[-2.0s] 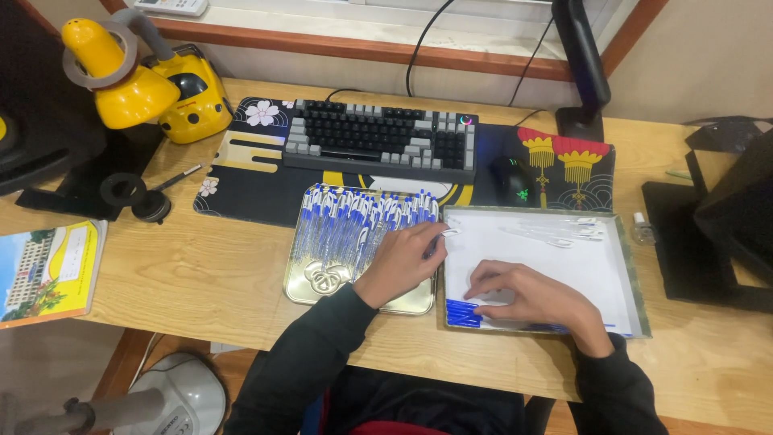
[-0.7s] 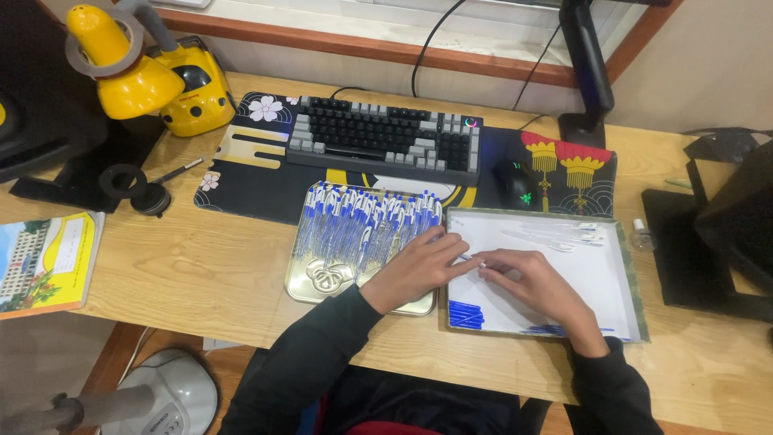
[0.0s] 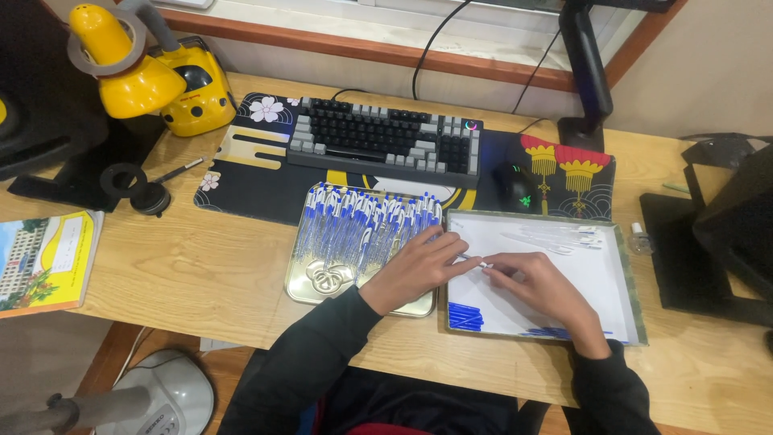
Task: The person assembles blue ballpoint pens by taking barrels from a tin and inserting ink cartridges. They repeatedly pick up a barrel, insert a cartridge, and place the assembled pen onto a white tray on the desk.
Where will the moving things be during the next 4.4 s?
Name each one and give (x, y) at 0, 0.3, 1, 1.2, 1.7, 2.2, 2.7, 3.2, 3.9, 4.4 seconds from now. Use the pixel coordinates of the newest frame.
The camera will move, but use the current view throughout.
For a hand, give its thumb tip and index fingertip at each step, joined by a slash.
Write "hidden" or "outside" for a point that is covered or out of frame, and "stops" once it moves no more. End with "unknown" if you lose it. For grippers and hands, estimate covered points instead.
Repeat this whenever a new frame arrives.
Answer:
clear pen barrel with white clip: (466, 260) (467, 260) (465, 257) (464, 256) (460, 249) (460, 243) (451, 227) (446, 224) stops
thin blue ink cartridge: hidden hidden hidden hidden (481, 254) (483, 253) (527, 275) (551, 308) (558, 326) hidden
left hand: (456, 258)/(472, 262) (455, 256)/(474, 262) (454, 255)/(474, 261) (453, 254)/(473, 258) (450, 250)/(473, 253) (448, 248)/(473, 242) (435, 242)/(453, 227) (429, 243)/(449, 222) (430, 236)/(447, 222) (437, 228)/(449, 224)
right hand: (487, 275)/(477, 263) (488, 276)/(478, 260) (485, 271)/(477, 258) (491, 271)/(482, 259) (497, 266)/(487, 253) (494, 265)/(483, 254) (529, 287)/(519, 280) (554, 310)/(544, 303) (508, 268)/(502, 250) (473, 255)/(467, 231)

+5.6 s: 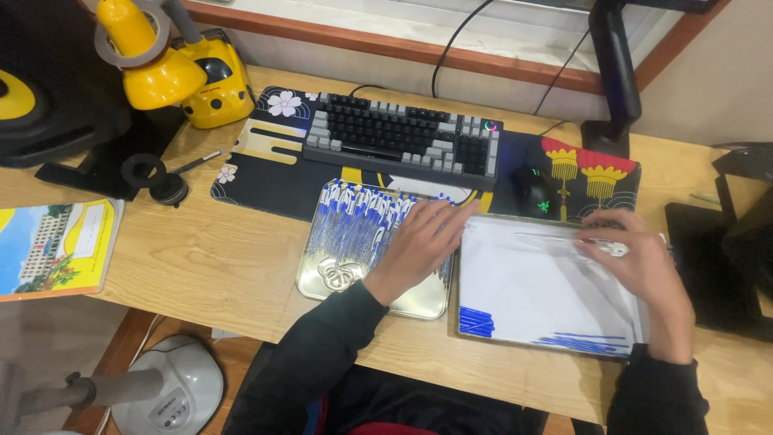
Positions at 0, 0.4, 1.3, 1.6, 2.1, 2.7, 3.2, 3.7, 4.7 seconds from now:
clear pen barrel with white clip: (585, 244) (583, 254) (576, 258) (576, 258) (576, 258) hidden hidden hidden hidden
blue and white ballpoint pen: hidden hidden hidden hidden (395, 223) (417, 235) (464, 270) (476, 254) (481, 245)
blue pen plunger: hidden hidden hidden hidden hidden hidden hidden (479, 215) (508, 221)
left hand: (460, 232)/(473, 205) (420, 217)/(422, 197) (407, 220)/(404, 202) (404, 220)/(399, 202) (406, 221)/(405, 199) (435, 208)/(441, 194) (466, 229)/(470, 214) (489, 246)/(495, 248) (474, 249)/(491, 230)
right hand: (578, 251)/(574, 240) (594, 266)/(590, 255) (589, 263)/(589, 250) (591, 257)/(589, 245) (589, 253)/(585, 246) (564, 250)/(556, 242) (477, 305)/(456, 279) (485, 297)/(464, 275) (482, 293)/(468, 289)

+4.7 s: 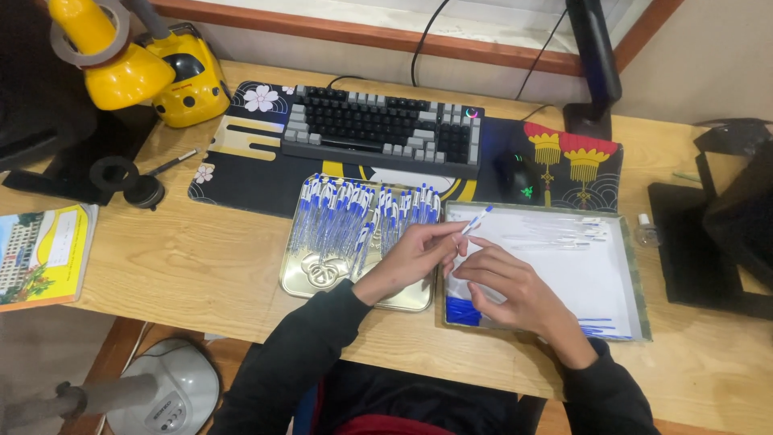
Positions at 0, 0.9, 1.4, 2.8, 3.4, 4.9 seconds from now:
blue and white ballpoint pen: (463, 236) (463, 238) (454, 234) (457, 252) (441, 233) (443, 234)
blue pen plunger: (488, 210) (483, 214) (485, 230) (492, 254) (507, 237) (464, 307)
left hand: (455, 240)/(472, 220) (460, 251)/(470, 226) (450, 240)/(469, 227) (460, 251)/(474, 250) (446, 232)/(455, 240) (448, 230)/(439, 249)
right hand: (465, 285)/(450, 281) (456, 290)/(466, 294) (491, 247)/(486, 228) (496, 259)/(486, 253) (523, 247)/(515, 241) (466, 319)/(454, 309)

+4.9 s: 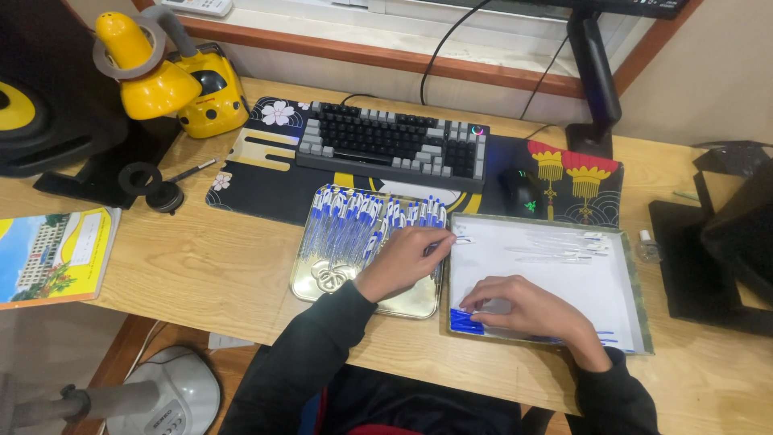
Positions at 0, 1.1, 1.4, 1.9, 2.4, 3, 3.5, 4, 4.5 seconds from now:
blue and white ballpoint pen: (449, 240) (462, 260) (462, 260) (455, 248) (449, 236) (443, 223) stops
thin blue ink cartridge: hidden hidden hidden (478, 257) (489, 259) (488, 249) (483, 243) (483, 247) (555, 321)
left hand: (454, 236)/(446, 255) (456, 259)/(468, 264) (455, 260)/(466, 264) (445, 251)/(467, 252) (439, 240)/(455, 239) (436, 228)/(447, 224) (433, 234)/(448, 224) (430, 233)/(445, 222) (430, 243)/(443, 219)
right hand: (470, 324)/(459, 314) (486, 279)/(476, 264) (487, 279)/(477, 266) (490, 265)/(482, 256) (489, 264)/(482, 256) (486, 269)/(484, 247) (484, 252)/(477, 235) (488, 257)/(481, 249) (557, 314)/(551, 307)

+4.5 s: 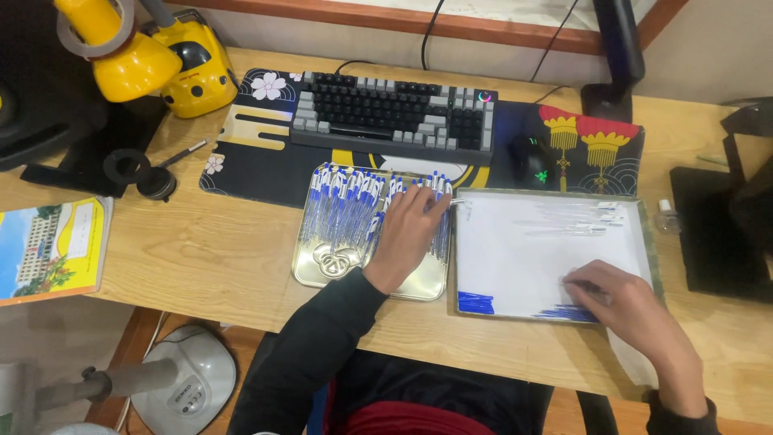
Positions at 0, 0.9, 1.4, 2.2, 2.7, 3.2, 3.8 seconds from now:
blue and white ballpoint pen: (447, 202) (481, 236) (490, 248) (582, 220) stops
left hand: (435, 221)/(448, 196) (476, 240)/(497, 209) (484, 254)/(509, 222) (414, 204)/(408, 187) (406, 206)/(405, 190) stops
right hand: (569, 293)/(562, 286) (504, 244)/(492, 232) (502, 258)/(491, 245) (589, 227)/(589, 219) (585, 230)/(585, 222) (560, 264)/(549, 259) (569, 241)/(561, 234)

